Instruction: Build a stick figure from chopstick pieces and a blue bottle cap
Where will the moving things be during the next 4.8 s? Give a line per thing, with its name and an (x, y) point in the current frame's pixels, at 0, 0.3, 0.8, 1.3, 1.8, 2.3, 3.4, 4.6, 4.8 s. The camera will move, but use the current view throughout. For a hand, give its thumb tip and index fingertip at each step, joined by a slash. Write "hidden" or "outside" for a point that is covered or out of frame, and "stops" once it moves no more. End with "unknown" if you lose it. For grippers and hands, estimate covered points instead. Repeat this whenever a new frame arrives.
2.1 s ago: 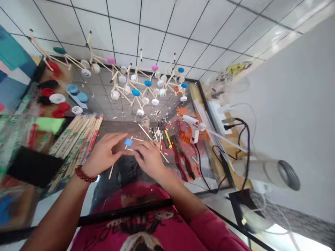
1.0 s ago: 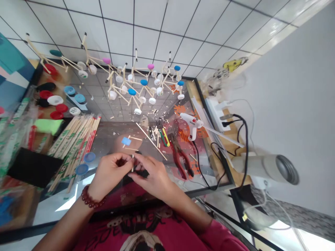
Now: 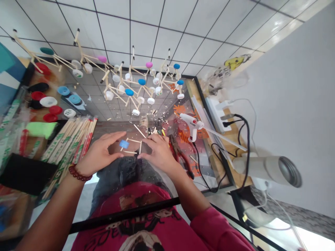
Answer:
short chopstick piece: (134, 141) (134, 141) (132, 140) (134, 141) (131, 141) (141, 140) (117, 165) (129, 177) (135, 183)
short chopstick piece: (130, 152) (130, 152) (130, 152) (130, 152) (130, 152) (130, 152) (130, 153) (135, 158) (135, 158)
red-handled pliers: (182, 159) (182, 159) (182, 159) (182, 159) (182, 159) (182, 159) (182, 159) (190, 165) (173, 183)
left hand: (125, 150)/(126, 133) (126, 154)/(128, 134) (125, 149)/(127, 138) (127, 151)/(127, 138) (123, 150)/(126, 140) (123, 150)/(125, 139) (125, 164)/(121, 158) (136, 175)/(133, 174) (144, 180)/(142, 178)
right hand: (136, 154)/(139, 145) (133, 156)/(137, 140) (131, 156)/(131, 141) (132, 154)/(134, 140) (137, 142)/(135, 144) (139, 145)/(140, 142) (141, 155)/(135, 155) (190, 188)/(189, 189) (175, 213)/(165, 186)

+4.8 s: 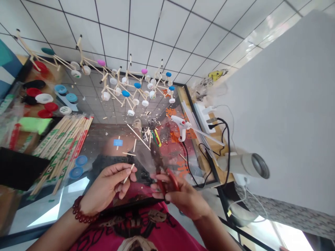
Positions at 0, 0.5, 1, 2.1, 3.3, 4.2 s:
short chopstick piece: (129, 174) (127, 174) hidden hidden (125, 168) (127, 136)
red-handled pliers: (163, 174) (151, 180) (147, 179) (145, 172) (175, 157) (173, 160)
left hand: (138, 170)/(135, 172) (137, 170)/(133, 176) (139, 172)/(133, 181) (131, 167)/(128, 183) (123, 168)/(121, 166) (119, 143)/(118, 135)
right hand: (165, 201)/(156, 179) (161, 202)/(145, 194) (158, 198)/(149, 198) (153, 182)/(149, 175) (173, 163)/(180, 157) (130, 138)/(125, 137)

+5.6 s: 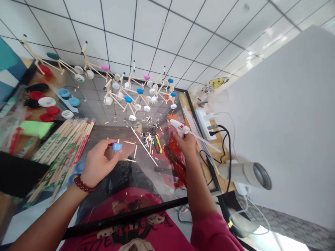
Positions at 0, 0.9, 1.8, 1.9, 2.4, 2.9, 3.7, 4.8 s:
blue bottle cap with stick axle: (117, 146) (121, 153) (120, 153) (120, 153) (119, 152) (117, 150) (114, 146) (112, 145)
white hot glue gun: (180, 128) (151, 158) (150, 159) (149, 159) (151, 160) (155, 153) (178, 132) (179, 129)
left hand: (121, 151)/(118, 144) (126, 157)/(118, 149) (124, 158)/(118, 148) (124, 158)/(118, 148) (124, 157)/(118, 148) (118, 152)/(118, 146) (115, 150)/(110, 142) (116, 149)/(109, 142)
right hand: (173, 130)/(178, 136) (145, 167)/(147, 160) (144, 168)/(144, 162) (143, 168)/(144, 162) (145, 168)/(145, 163) (151, 162)/(147, 162) (171, 137)/(172, 135) (158, 150)/(154, 150)

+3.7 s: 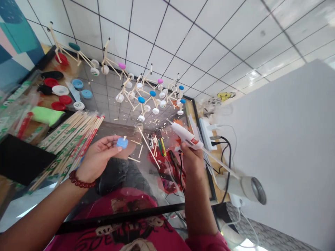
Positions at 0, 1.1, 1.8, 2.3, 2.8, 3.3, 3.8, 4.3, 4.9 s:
right hand: (179, 141)/(178, 140) (164, 153)/(159, 152) (135, 143)/(131, 145) (132, 145)/(128, 146) (132, 145)/(127, 145) (131, 144)/(127, 146) (138, 145)/(132, 142) (132, 146)/(131, 146) (132, 145)/(131, 147)

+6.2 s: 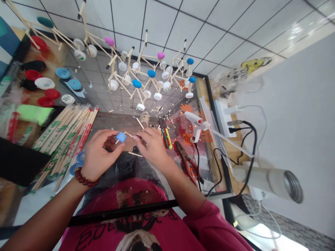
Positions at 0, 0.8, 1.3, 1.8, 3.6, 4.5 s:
left hand: (122, 143)/(119, 134) (122, 140)/(119, 132) (123, 140)/(119, 132) (119, 139)/(113, 127) (116, 150)/(108, 136) (122, 141)/(121, 134)
right hand: (134, 137)/(133, 138) (134, 138)/(132, 141) (134, 139)/(132, 141) (145, 135)/(138, 132) (153, 143)/(147, 144) (135, 136)/(133, 139)

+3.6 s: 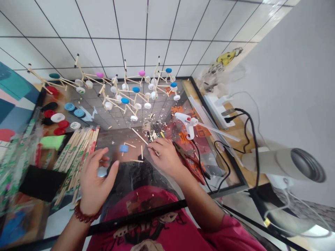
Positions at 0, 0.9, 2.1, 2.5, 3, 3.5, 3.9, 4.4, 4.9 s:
left hand: (117, 159)/(109, 148) (123, 151)/(122, 146) (123, 151)/(121, 145) (123, 150)/(121, 145) (124, 151)/(119, 139) (124, 151)/(118, 138) (124, 150)/(120, 141) (124, 149)/(122, 143) (125, 150)/(120, 140)
right hand: (151, 148)/(146, 150) (134, 145)/(134, 148) (134, 146)/(133, 149) (133, 146)/(133, 148) (143, 140)/(139, 142) (140, 144)/(137, 146) (132, 147)/(133, 148) stops

